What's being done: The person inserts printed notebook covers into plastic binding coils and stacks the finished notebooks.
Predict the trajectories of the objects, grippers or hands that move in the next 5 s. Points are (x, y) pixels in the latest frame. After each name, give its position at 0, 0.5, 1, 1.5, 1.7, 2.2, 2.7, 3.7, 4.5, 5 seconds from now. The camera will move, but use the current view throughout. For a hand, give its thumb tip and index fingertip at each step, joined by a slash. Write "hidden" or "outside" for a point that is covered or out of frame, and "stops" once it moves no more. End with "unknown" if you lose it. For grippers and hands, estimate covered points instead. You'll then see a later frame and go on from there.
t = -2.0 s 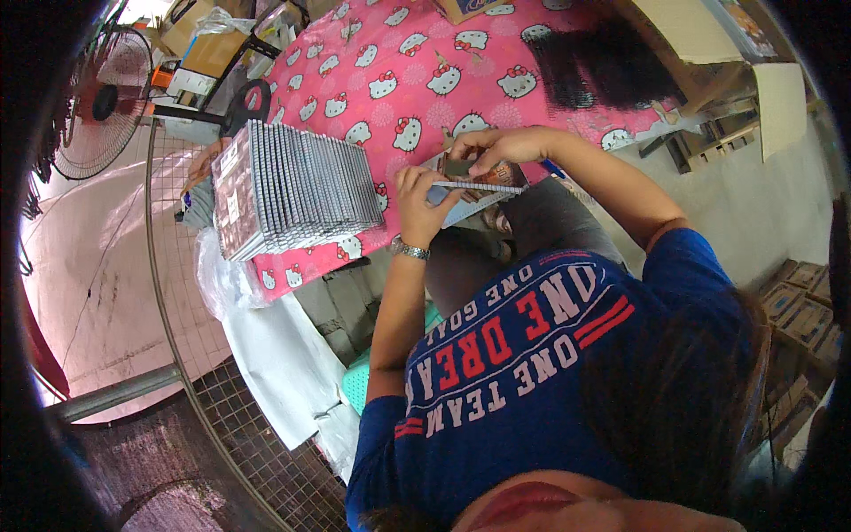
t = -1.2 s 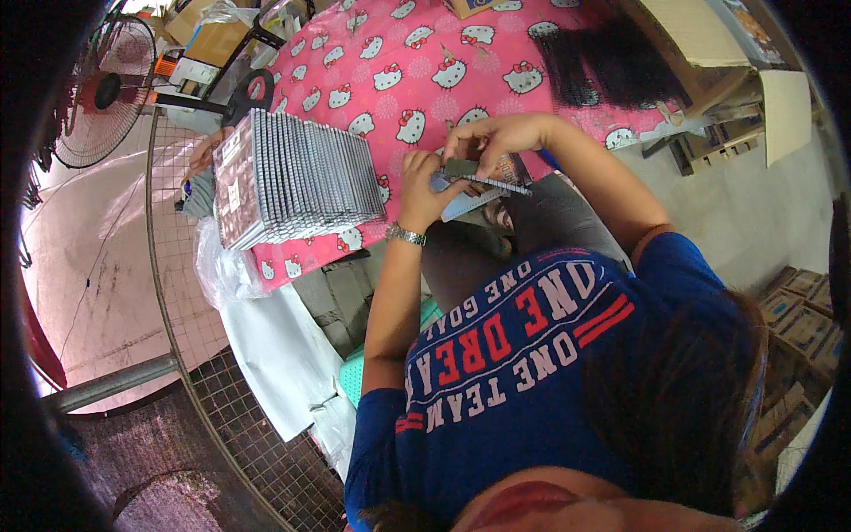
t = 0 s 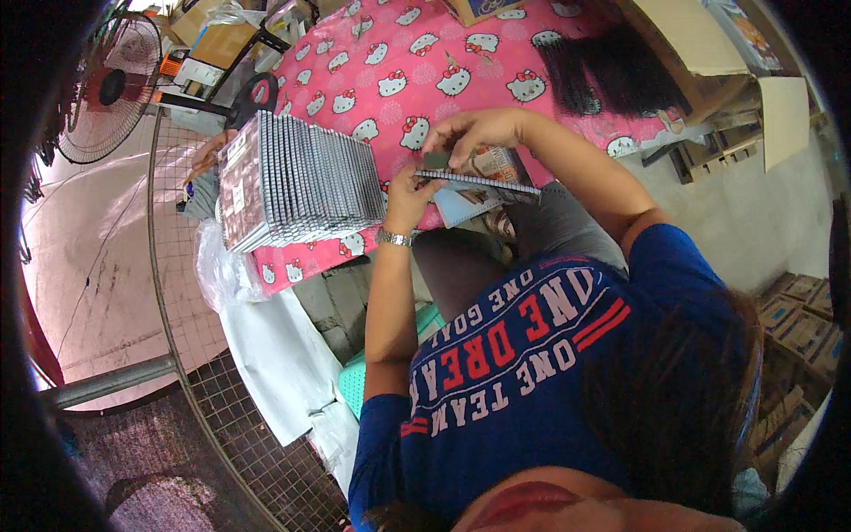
spiral notebook with printed cover: (477, 184) (459, 150) (462, 148) (461, 145) (403, 122) (160, 232) (249, 171) (238, 176) stops
spiral notebook with printed cover: (476, 197) (476, 197) (476, 197) (476, 197) (476, 197) (476, 197) (476, 197) (480, 172) (439, 161) (429, 162)
dark green rubber pad: (436, 161) (502, 103) stops
blue-handled pliers: hidden (548, 161) (461, 200) (452, 209) (472, 179) (564, 150) stops
left hand: (444, 178)/(437, 166) (415, 173)/(411, 168) (421, 176)/(414, 168) (422, 179)/(417, 168) (347, 158)/(343, 153) (122, 182)/(125, 164) (243, 177)/(238, 158) (486, 211)/(490, 192) (486, 150)/(470, 142) (485, 153)/(470, 145)
right hand: (457, 167)/(428, 158) (536, 136)/(536, 114) (474, 210)/(458, 171) (457, 208)/(440, 188) (482, 184)/(467, 157) (546, 121)/(544, 104) (578, 87)/(586, 75) (602, 70)/(600, 55) (520, 138)/(510, 123) (499, 143)/(490, 132)

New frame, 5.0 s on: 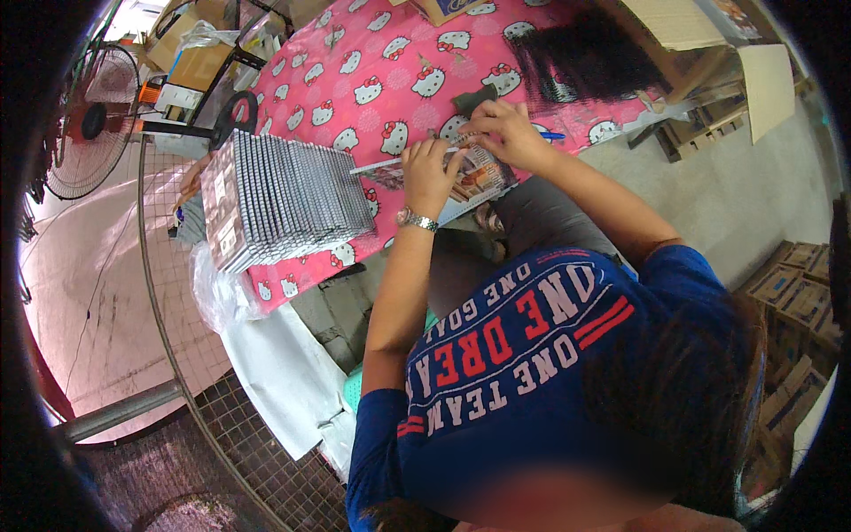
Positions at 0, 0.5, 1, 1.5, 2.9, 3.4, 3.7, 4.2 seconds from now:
spiral notebook with printed cover: (406, 169) (404, 170) (404, 169) (400, 173) (413, 188) (442, 175) (449, 177) (448, 179)
dark green rubber pad: (473, 98) (473, 98) (473, 98) (473, 98) (466, 105) (498, 162) (490, 159) (472, 162)
black plastic binding coil: (489, 149) (488, 154) (491, 152) (481, 161) (498, 164) (513, 186) (517, 184) (520, 178)
left hand: (464, 152)/(448, 146) (465, 156)/(450, 147) (465, 155)/(452, 146) (458, 158)/(445, 152) (446, 169)/(428, 163) (476, 185)/(458, 170) (480, 189)/(460, 172) (457, 184)/(435, 173)
right hand: (477, 142)/(466, 131) (477, 148)/(461, 142) (471, 147)/(456, 142) (471, 152)/(451, 143) (461, 121)/(467, 100) (499, 170)/(471, 162) (502, 171)/(476, 163) (486, 171)/(462, 164)

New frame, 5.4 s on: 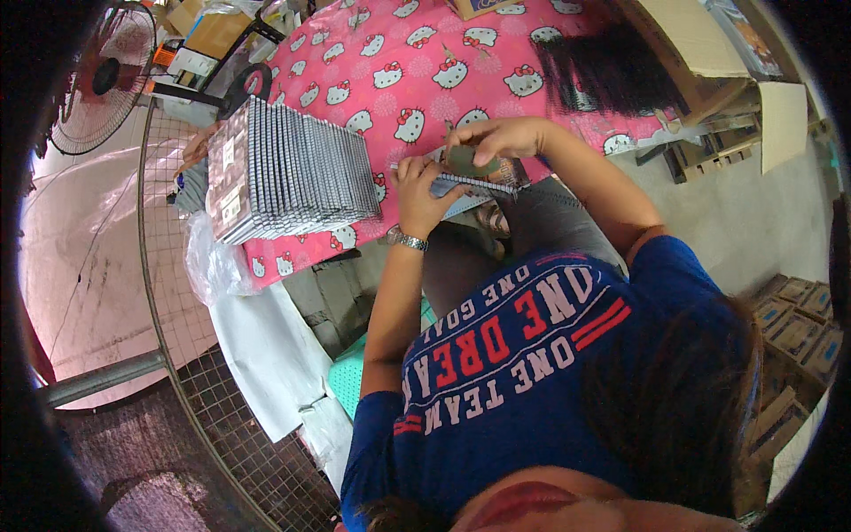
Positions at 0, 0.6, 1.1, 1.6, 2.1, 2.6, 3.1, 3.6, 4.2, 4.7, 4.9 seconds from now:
spiral notebook with printed cover: (459, 184) (460, 183) (463, 184) (467, 186) (462, 157) (459, 150) (459, 139) (224, 141) (228, 171) stops
spiral notebook with printed cover: (472, 198) (472, 198) (472, 198) (472, 198) (472, 198) (472, 198) (472, 198) (472, 198) (472, 198) (472, 198) (468, 165)
dark green rubber pad: (463, 157) (447, 164) (434, 162) (434, 162) (485, 110) (477, 110) stops
blue-handled pliers: (557, 161) (557, 161) (557, 161) (557, 161) (557, 161) (496, 160) (446, 196) (532, 146) (541, 151) stops
black plastic binding coil: (512, 190) (487, 186) (469, 185) (468, 185) (450, 144) (451, 136) (441, 130) hidden hidden hidden hidden
left hand: (464, 191)/(443, 171) (456, 186)/(430, 172) (436, 188)/(418, 172) (438, 183)/(423, 168) (414, 173)/(408, 168) (417, 174)/(412, 168) (424, 179)/(417, 170) (189, 207)/(180, 207) (211, 234)/(211, 234) (239, 242)/(223, 247) (476, 209)/(469, 184)
right hand: (475, 176)/(457, 168) (466, 173)/(444, 166) (447, 175)/(430, 168) (454, 172)/(438, 163) (496, 108)/(502, 88) (498, 181)/(494, 140) (450, 207)/(442, 177) (531, 153)/(529, 133) (566, 77)/(573, 67) (582, 63)/(580, 54) (548, 58)/(549, 52)

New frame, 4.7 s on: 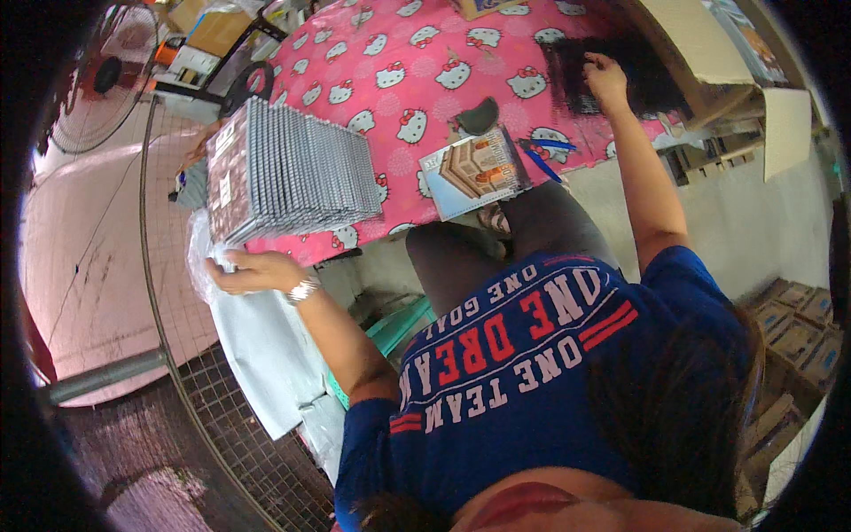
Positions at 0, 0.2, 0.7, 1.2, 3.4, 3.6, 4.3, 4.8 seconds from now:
spiral notebook with printed cover: (471, 173) (468, 169) (453, 153) (437, 162) (428, 170) (430, 166) (432, 168) (434, 174)
dark green rubber pad: (477, 117) (477, 117) (477, 117) (477, 117) (493, 145) (489, 152) (465, 154) (469, 151)
black plastic binding coil: hidden (554, 77) (525, 108) (488, 148) (547, 177) (548, 179) (539, 174) (524, 173)
left hand: (239, 246)/(224, 251) (477, 212)/(469, 187) (456, 155)/(454, 141) (470, 158)/(461, 147) (490, 174)/(468, 161) (490, 175)/(468, 159) (486, 174)/(460, 151) (471, 177)/(447, 156)
right hand: (583, 64)/(581, 55) (550, 59)/(550, 53) (493, 161)/(493, 127) (495, 152)/(483, 140) (518, 154)/(484, 146) (518, 152)/(485, 145) (502, 154)/(472, 142) (496, 156)/(461, 148)

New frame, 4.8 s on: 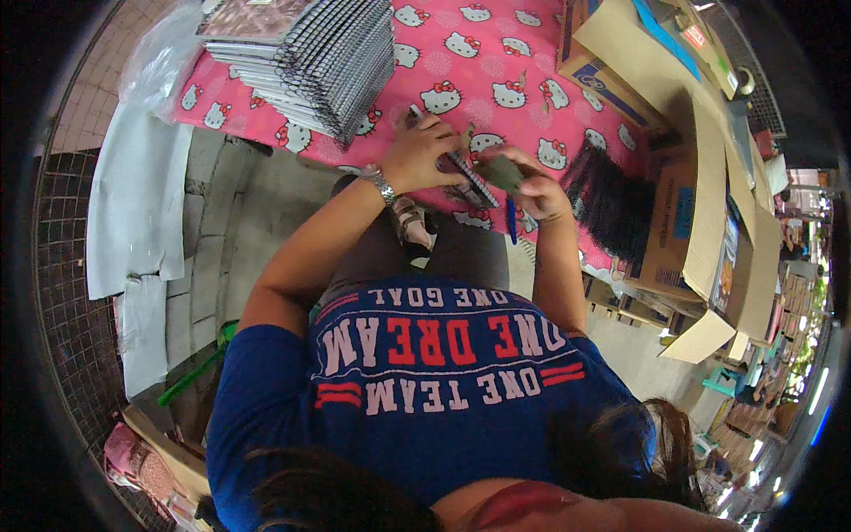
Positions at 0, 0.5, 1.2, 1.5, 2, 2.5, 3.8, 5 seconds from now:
spiral notebook with printed cover: (455, 162) (457, 160) (447, 162) (449, 161) (454, 171) (465, 196) (462, 192) (452, 155)
dark green rubber pad: (501, 173) (493, 147) (508, 142) (508, 142) (495, 141) (496, 185) (472, 158) (524, 158)
blue-handled pliers: (515, 217) (515, 217) (515, 217) (515, 217) (515, 217) (515, 217) (515, 217) (461, 197)
black plastic binding coil: (508, 219) (508, 197) (470, 168) (466, 165) (494, 193) (501, 237) (469, 189) (457, 136)
left hand: (460, 184)/(456, 150) (461, 174)/(454, 147) (443, 170)/(443, 149) (441, 169)/(443, 148) (446, 171)/(440, 152) (449, 190)/(449, 168) (434, 164)/(432, 145) (419, 151)/(414, 141)
right hand: (505, 191)/(481, 158) (485, 157)/(489, 134) (460, 172)/(472, 157) (465, 169)/(472, 151) (485, 146)/(506, 131) (495, 198)/(480, 173) (472, 167)/(454, 147) (458, 216)/(475, 182)

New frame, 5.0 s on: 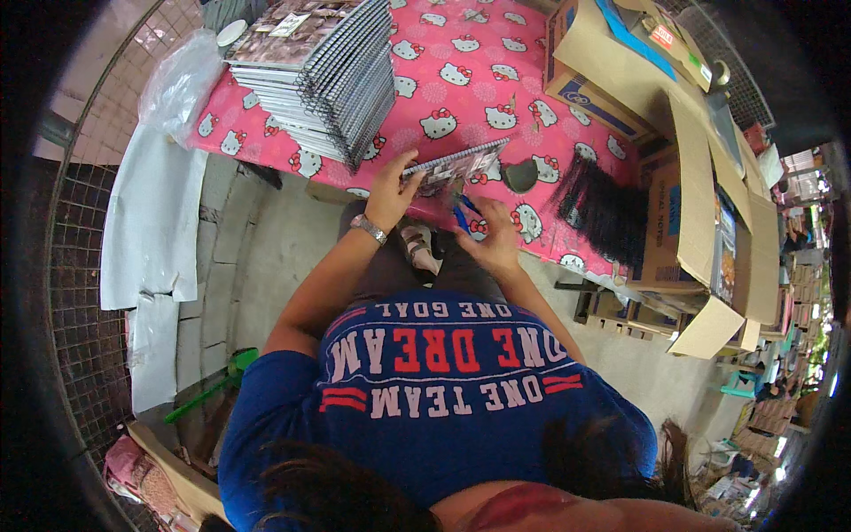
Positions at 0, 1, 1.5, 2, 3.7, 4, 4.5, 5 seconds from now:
spiral notebook with printed cover: (452, 174) (458, 166) (457, 20) (306, 5) (286, 14) stops
blue-handled pliers: (463, 211) (432, 203) (489, 202) (495, 206) (503, 207) stops
black plastic binding coil: (456, 156) (456, 154) outside hidden hidden hidden hidden hidden
left hand: (422, 171)/(417, 162) (410, 182)/(414, 170) (380, 17)/(373, 10) outside (405, 229)/(407, 193) (413, 243)/(416, 197) (409, 245)/(417, 195) unknown
right hand: (460, 230)/(474, 197) (430, 216)/(439, 186) (482, 214)/(492, 191) (492, 214)/(502, 193) (700, 242)/(708, 243) (705, 255)/(716, 265) (718, 250)/(716, 260) (723, 281)/(716, 270)

